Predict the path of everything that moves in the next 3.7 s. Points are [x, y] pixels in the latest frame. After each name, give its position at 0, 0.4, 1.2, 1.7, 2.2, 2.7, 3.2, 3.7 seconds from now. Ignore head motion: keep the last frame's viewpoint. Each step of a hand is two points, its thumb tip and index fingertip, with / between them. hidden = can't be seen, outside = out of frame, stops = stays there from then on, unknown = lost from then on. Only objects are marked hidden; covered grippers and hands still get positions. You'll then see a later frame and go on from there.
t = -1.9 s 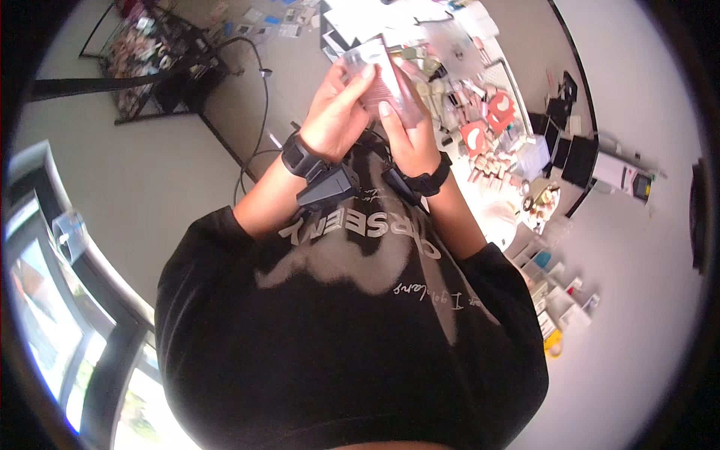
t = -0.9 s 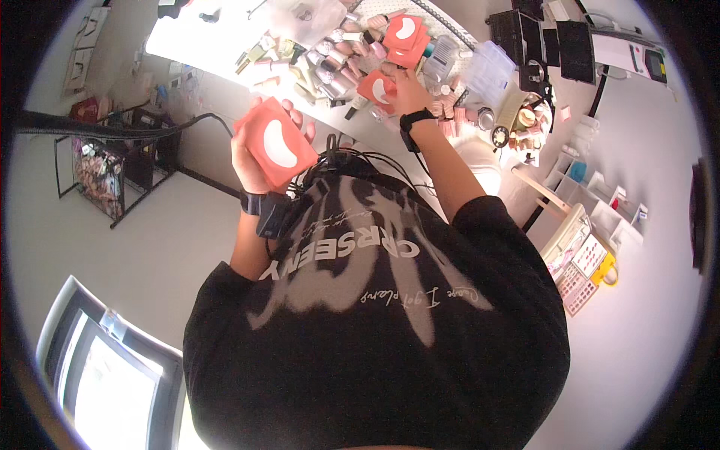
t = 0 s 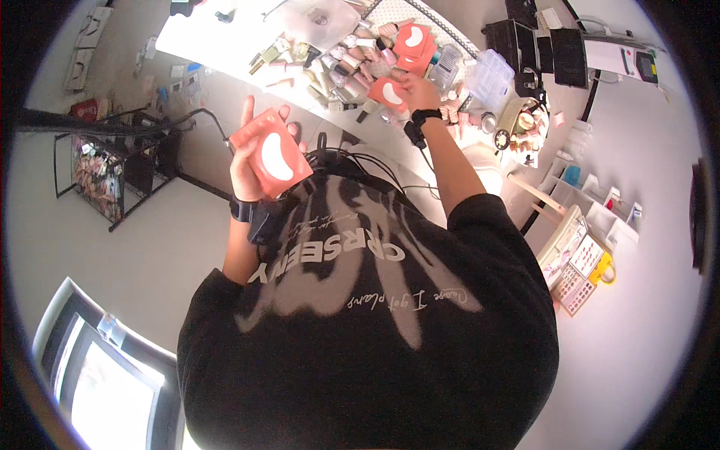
stack of pink eye patch packets: [272, 155] [216, 149] [241, 144] [215, 163] [221, 141] [236, 147] [255, 131] [259, 127]
pink eye patch packet: [390, 93] [401, 84] [233, 147] [215, 163] hidden hidden hidden hidden
left hand: [251, 137]/[255, 95] [189, 130]/[211, 91] [205, 89]/[251, 84] [205, 128]/[225, 109] [212, 100]/[238, 90] [236, 107]/[255, 96] [253, 95]/[275, 99] [265, 94]/[264, 91]
right hand: [395, 90]/[402, 82] [417, 77]/[422, 75] [256, 149]/[279, 99] [229, 155]/[225, 122] [234, 186]/[226, 166] [242, 187]/[242, 177] [273, 162]/[279, 156] [390, 94]/[399, 76]

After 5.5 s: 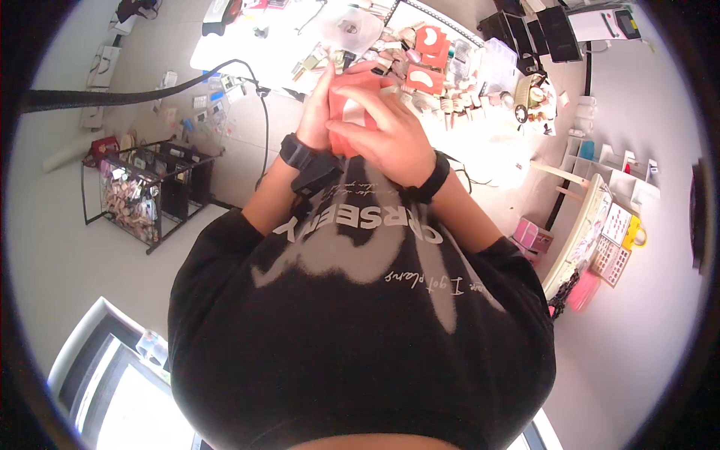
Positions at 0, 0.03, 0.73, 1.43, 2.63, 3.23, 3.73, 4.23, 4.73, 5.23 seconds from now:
stack of pink eye patch packets: [354, 112] [354, 114] [340, 108] [370, 115] [392, 89] [391, 91] [402, 109] [391, 103] [367, 100] [356, 110]
pink eye patch packet: [356, 112] [355, 114] [339, 108] hidden hidden hidden hidden hidden hidden hidden
left hand: [326, 63]/[372, 65] [324, 61]/[374, 64] [299, 62]/[347, 58] [383, 83]/[386, 50] [371, 69]/[392, 62] [367, 72]/[392, 67] [391, 88]/[411, 86] [381, 71]/[403, 67] [354, 66]/[387, 64] [337, 80]/[361, 68]
right hand: [355, 134]/[344, 121] [352, 135]/[339, 119] [352, 152]/[343, 122] [370, 144]/[368, 74] [380, 139]/[403, 71] [380, 143]/[395, 72] [376, 156]/[417, 57] [386, 138]/[409, 57] [405, 108]/[423, 50] [431, 93]/[433, 77]

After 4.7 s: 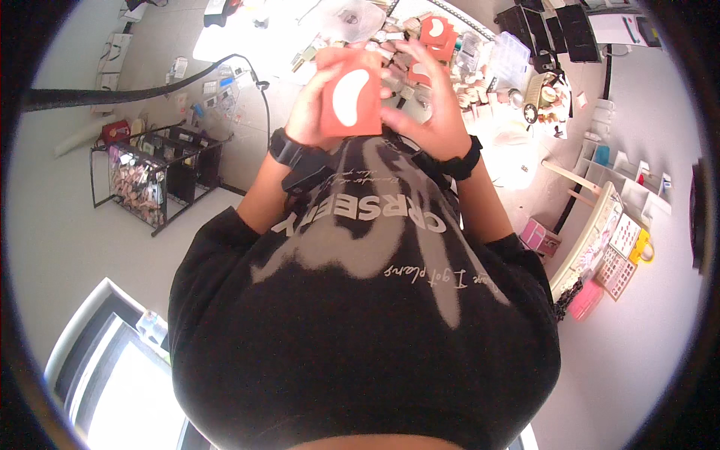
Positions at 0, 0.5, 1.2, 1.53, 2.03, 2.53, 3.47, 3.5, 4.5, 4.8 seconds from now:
stack of pink eye patch packets: [351, 98] [341, 109] [350, 136] [334, 126] [293, 111] [286, 115] [287, 141] [292, 141] [356, 135] [355, 135]
pink eye patch packet: [420, 72] [427, 73] [422, 73] [428, 72] [446, 61] [295, 110] [290, 140] [294, 141] hidden hidden
left hand: [336, 63]/[376, 59] [319, 78]/[350, 64] [330, 109]/[354, 98] [318, 101]/[335, 82] [269, 85]/[298, 62] [261, 76]/[302, 65] [282, 113]/[303, 93] [288, 113]/[308, 93] [344, 113]/[347, 103] [343, 113]/[347, 103]
right hand: [390, 108]/[411, 45] [438, 87]/[440, 70] [423, 85]/[421, 62] [424, 76]/[426, 56] [438, 64]/[446, 57] [298, 130]/[288, 110] [296, 165]/[265, 115] [299, 165]/[269, 112] [427, 49]/[426, 36] [430, 44]/[428, 42]

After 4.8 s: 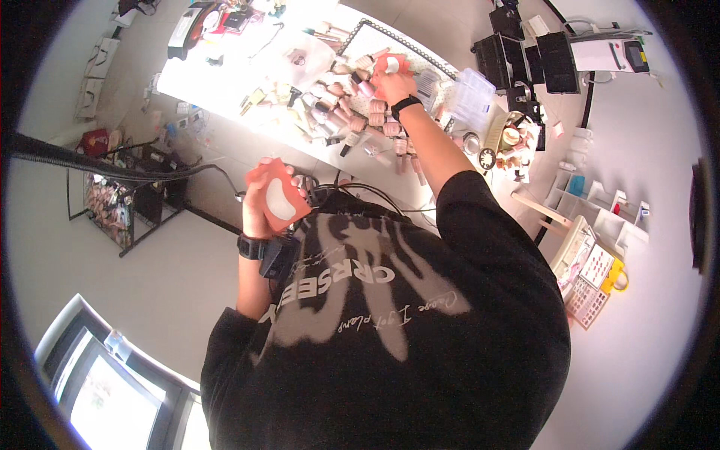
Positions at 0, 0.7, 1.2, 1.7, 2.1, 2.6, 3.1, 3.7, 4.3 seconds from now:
stack of pink eye patch packets: [279, 197] [283, 180] [266, 162] [268, 162] [283, 172] [268, 164] [277, 178] [264, 179] [248, 184]
pink eye patch packet: [391, 65] [385, 108] [322, 155] [261, 172] [273, 178] hidden hidden hidden hidden
pink eye patch packet: hidden [389, 70] [389, 70] [389, 70] [389, 70] [394, 67] [391, 67] [388, 67] [397, 85]
left hand: [266, 175]/[274, 162] [269, 156]/[280, 140] [252, 137]/[269, 123] [252, 127]/[283, 128] [286, 150]/[310, 156] [266, 142]/[282, 123] [270, 154]/[281, 139] [256, 159]/[270, 136] [241, 160]/[257, 144]
right hand: [385, 83]/[384, 80] [401, 101]/[400, 91] [347, 149]/[344, 141] [285, 143]/[290, 139] [320, 147]/[326, 134] [378, 90]/[383, 82] [375, 86]/[374, 80] [377, 84]/[376, 80] [382, 107]/[383, 102]

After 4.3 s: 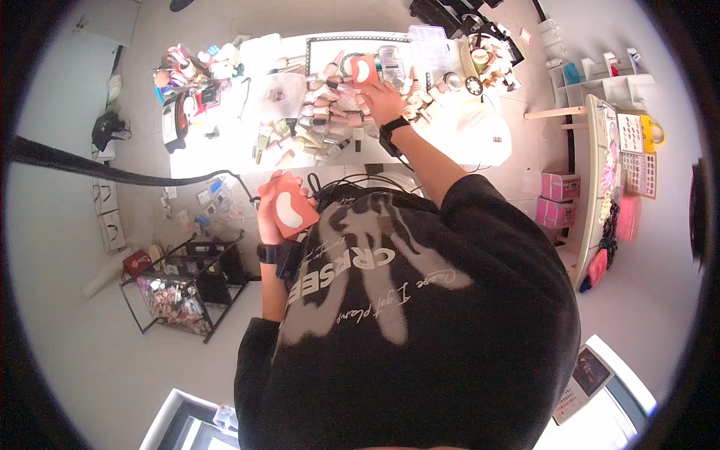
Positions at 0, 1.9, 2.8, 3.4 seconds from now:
stack of pink eye patch packets: [289, 206] [265, 224] [243, 260] [199, 317]
pink eye patch packet: [363, 71] [348, 96] [236, 263] [192, 327]
left hand: [273, 188]/[280, 172] [245, 215]/[248, 201] [217, 259]/[217, 240] [188, 317]/[176, 299]
right hand: [364, 96]/[363, 92] [332, 76]/[328, 67] [218, 250]/[220, 245] [143, 249]/[126, 242]

